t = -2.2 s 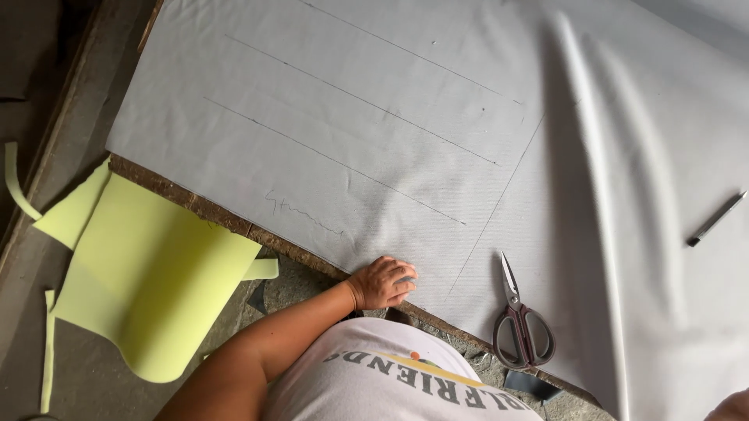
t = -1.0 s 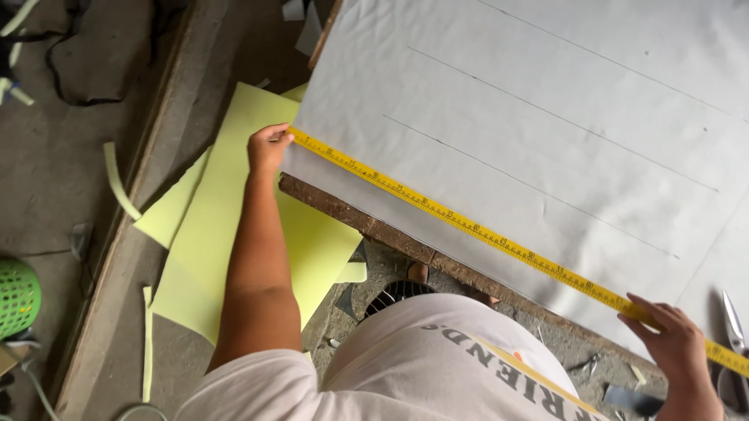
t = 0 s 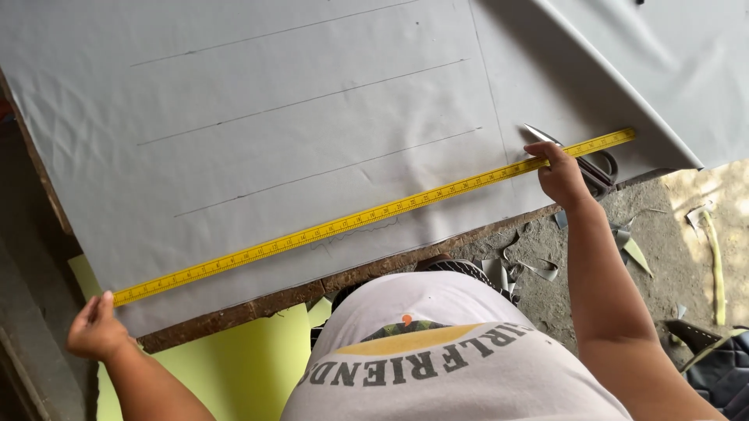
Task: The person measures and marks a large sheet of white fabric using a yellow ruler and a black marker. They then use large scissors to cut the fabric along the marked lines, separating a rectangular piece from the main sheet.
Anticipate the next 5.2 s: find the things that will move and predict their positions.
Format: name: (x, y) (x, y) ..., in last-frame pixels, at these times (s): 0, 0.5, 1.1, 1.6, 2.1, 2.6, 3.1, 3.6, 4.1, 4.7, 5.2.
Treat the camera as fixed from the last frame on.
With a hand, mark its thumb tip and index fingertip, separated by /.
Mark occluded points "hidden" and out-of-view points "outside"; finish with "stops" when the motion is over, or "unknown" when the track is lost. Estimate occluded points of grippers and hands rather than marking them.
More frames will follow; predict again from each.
long yellow ruler: (386, 212) (385, 208) (443, 110) outside outside stops
large dark-handled scissors: (576, 160) (576, 160) (576, 160) (576, 160) (572, 163) (580, 261) (558, 250) (549, 243) (543, 223) (528, 190) (526, 155)
large white fabric sheet: (386, 117) (386, 117) (386, 117) (386, 117) (386, 117) (386, 117) (456, 112) (452, 109) (449, 101) (439, 96) (443, 90)
left hand: (106, 288)/(91, 292) (105, 289)/(92, 294) (185, 232)/(163, 227) (515, 224)/(523, 200) (516, 222)/(518, 198) (517, 220)/(512, 201) (517, 212)/(514, 214) (519, 208)/(517, 215) (523, 208)/(520, 216) (525, 211)/(520, 221) (533, 214)/(524, 222)
right hand: (548, 173)/(524, 151) (537, 178)/(520, 154) (583, 121)/(591, 105) (672, 23)/outside (576, 200)/(586, 157) (569, 268)/(558, 273) (543, 250)/(533, 251) (535, 243)/(529, 247) (531, 220)/(527, 228) (520, 180)/(517, 193) (512, 148)/(513, 168)

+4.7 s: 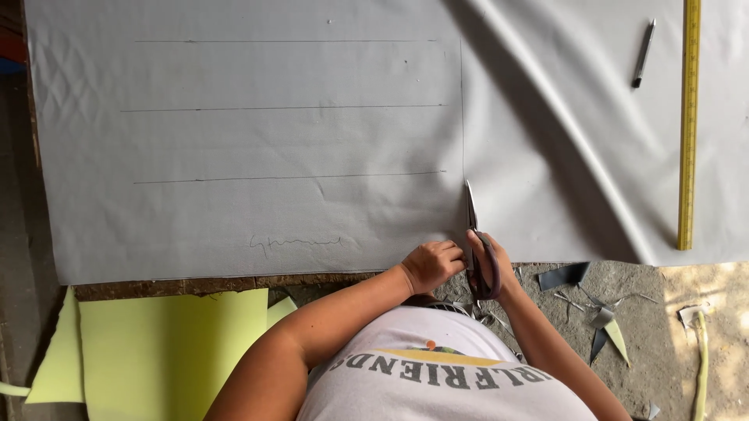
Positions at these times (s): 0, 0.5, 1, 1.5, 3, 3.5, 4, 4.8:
large dark-handled scissors: (477, 240) (477, 204) (476, 179) (473, 146) (512, 168) (515, 177) (507, 175) (479, 178)
large white fabric sheet: (404, 129) (405, 125) (402, 120) (406, 109) (407, 114) (441, 128) (438, 122) (429, 118)
left hand: (464, 258)/(457, 267) (467, 263)/(457, 269) (462, 266)/(455, 271) (454, 271)/(448, 272) (457, 242)/(445, 245) (458, 199)/(459, 201) (457, 200)/(458, 201) (458, 213)/(462, 204)
right hand: (473, 228)/(472, 241) (467, 194)/(468, 214) (466, 162)/(468, 186) (462, 126)/(464, 151) (495, 167)/(507, 186) (509, 191)/(504, 186) (500, 193)/(497, 183) (469, 193)/(481, 191)

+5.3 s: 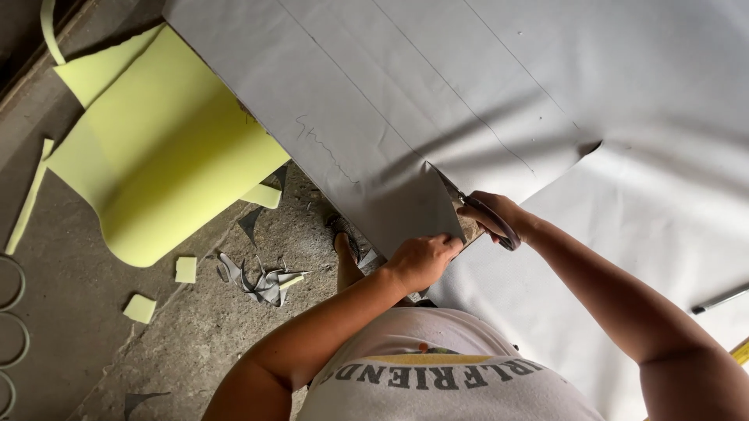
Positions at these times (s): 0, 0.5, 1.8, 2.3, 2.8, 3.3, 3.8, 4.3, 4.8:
large dark-handled scissors: (474, 206) (437, 169) (323, 47) outside (159, 25) (347, 183) (446, 349) outside outside
large white fabric sheet: (515, 152) (495, 135) hidden hidden (551, 119) stops
white fabric strip with black backing: (339, 158) (320, 155) hidden hidden (85, 205) (272, 149) (390, 326) (428, 400) (433, 414)
left hand: (449, 252)/(453, 252) (392, 271)/(395, 267) unknown
right hand: (458, 210)/(467, 216) (416, 170)/(426, 175) (304, 50)/(321, 60) outside/(266, 1) (147, 27)/(153, 38) (308, 196)/(332, 162) (387, 341)/(422, 319) (461, 411)/(525, 416) outside

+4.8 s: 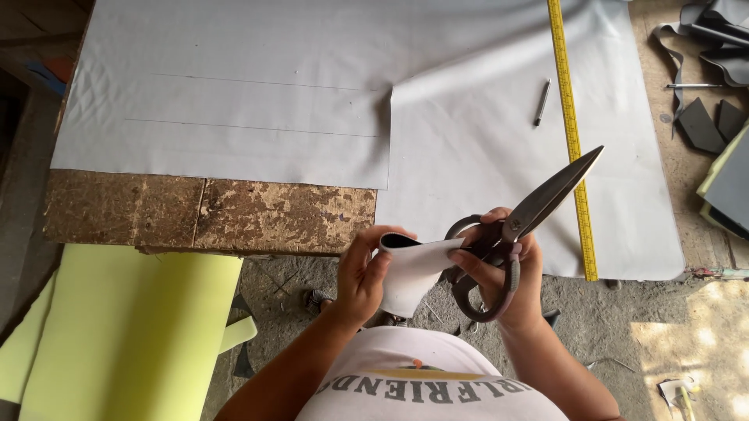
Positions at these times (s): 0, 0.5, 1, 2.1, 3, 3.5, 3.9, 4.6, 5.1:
large dark-handled scissors: (513, 234) (506, 223) (508, 226) (475, 259) (464, 252) (514, 116) (348, 52) (318, 146) (330, 156)
white fabric strip with black backing: (412, 271) (411, 261) (408, 265) (389, 274) (399, 288) (435, 208) outside (210, 52) (241, 71)
left hand: (386, 254)/(396, 235) (383, 243)/(378, 238) (383, 245)/(377, 236) (373, 228)/(373, 223) (397, 239)/(394, 239) (377, 281)/(380, 265) outside (271, 138)/(263, 115) (317, 160)/(314, 130)
right hand: (449, 255)/(483, 222) (453, 239)/(480, 212) (452, 242)/(481, 215) (422, 283)/(442, 252) (442, 270)/(446, 241) (484, 171)/(488, 137) (344, 63)/(337, 47) (324, 151)/(314, 132) (333, 161)/(327, 143)

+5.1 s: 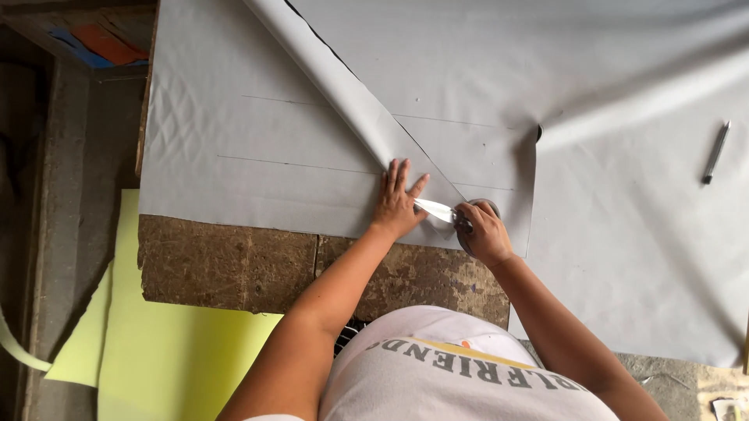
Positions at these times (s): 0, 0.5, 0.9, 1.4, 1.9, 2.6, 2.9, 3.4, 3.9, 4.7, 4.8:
large dark-handled scissors: (456, 218) (494, 236) (493, 263) (492, 267) (486, 257) (478, 241) (473, 233) (465, 220) (453, 207) (442, 192) (443, 191)
white fabric strip with black backing: (345, 99) (367, 117) (370, 119) (373, 128) (371, 126) (366, 121) (361, 117) (357, 114) (354, 113) (349, 106) (348, 105)
left hand: (429, 210)/(427, 174) (433, 206)/(429, 177) (445, 230)/(436, 186) stops
right hand: (456, 221)/(456, 204) (480, 240)/(488, 225) (482, 261)/(486, 270) (475, 261)/(481, 270) (469, 253)/(479, 263) (458, 238)/(471, 249) (452, 229)/(464, 239) (442, 216)/(458, 223) (431, 203)/(449, 208) (420, 186)/(439, 189) (421, 185)/(439, 191)

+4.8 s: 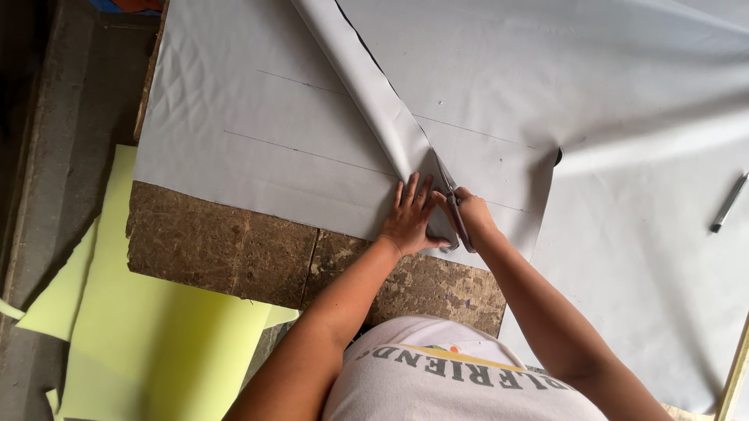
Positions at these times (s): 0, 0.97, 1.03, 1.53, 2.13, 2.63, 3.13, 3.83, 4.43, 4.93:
large dark-handled scissors: (452, 201) (545, 282) (531, 280) outside (726, 227) (604, 245) (596, 229) (552, 225) (509, 212) (456, 201)
large white fabric sheet: (480, 140) (480, 140) (480, 140) (480, 140) (480, 140) (514, 167) (518, 167) (525, 168) (523, 170) (503, 184)
white fabric strip with black backing: (370, 99) (356, 72) (376, 74) (690, 229) outside outside outside outside hidden hidden
small triangular fabric offcut: hidden (469, 189) (469, 189) (481, 187) (439, 242) (443, 305) stops
left hand: (447, 247)/(438, 189) (406, 152)/(383, 133) (414, 152)/(407, 128) (504, 258)/(535, 254) (462, 284)/(465, 278) (526, 245)/(517, 240) (517, 245)/(515, 247) (524, 260)/(523, 263) (506, 288)/(502, 292) (451, 349)/(446, 347)
right hand: (431, 193)/(448, 200) (544, 262)/(531, 267) (534, 265)/(517, 265) (696, 295)/(741, 281) (711, 193)/(708, 186) (589, 252)/(590, 258) (582, 244)/(582, 240) (540, 236)/(552, 238) (496, 223)/(501, 223) (444, 213)/(452, 211)

